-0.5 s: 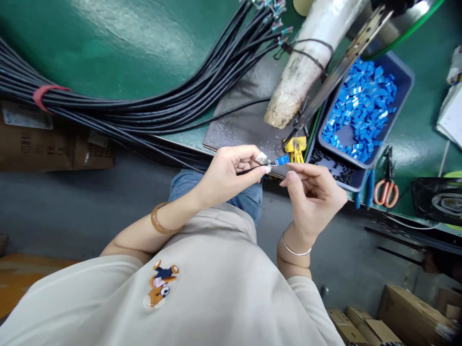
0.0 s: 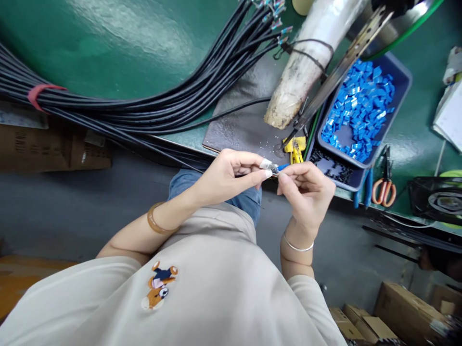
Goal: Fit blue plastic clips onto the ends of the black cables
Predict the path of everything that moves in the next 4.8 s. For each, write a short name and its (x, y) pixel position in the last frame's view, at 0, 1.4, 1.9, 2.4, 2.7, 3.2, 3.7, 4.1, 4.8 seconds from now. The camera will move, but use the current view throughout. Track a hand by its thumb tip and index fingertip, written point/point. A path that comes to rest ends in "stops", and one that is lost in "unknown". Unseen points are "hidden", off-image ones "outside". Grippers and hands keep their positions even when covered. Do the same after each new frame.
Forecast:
black cable: (247, 173) (255, 151) (254, 156) (254, 156) (257, 154) (255, 157) (254, 154) stops
blue plastic clip: (282, 167) (288, 150) (284, 153) (285, 150) (287, 148) (283, 152) (284, 150) stops
left hand: (273, 176)/(270, 180) (277, 148)/(272, 157) (276, 154)/(267, 163) (279, 155)/(270, 162) (279, 153)/(273, 159) (277, 156)/(268, 165) (274, 152)/(269, 162) stops
right hand: (282, 174)/(281, 177) (287, 164)/(289, 164) (283, 167)/(285, 166) (284, 165)/(287, 166) (287, 162)/(289, 163) (285, 166)/(287, 168) (284, 165)/(286, 167) (286, 162)/(287, 162) (285, 161)/(285, 162)

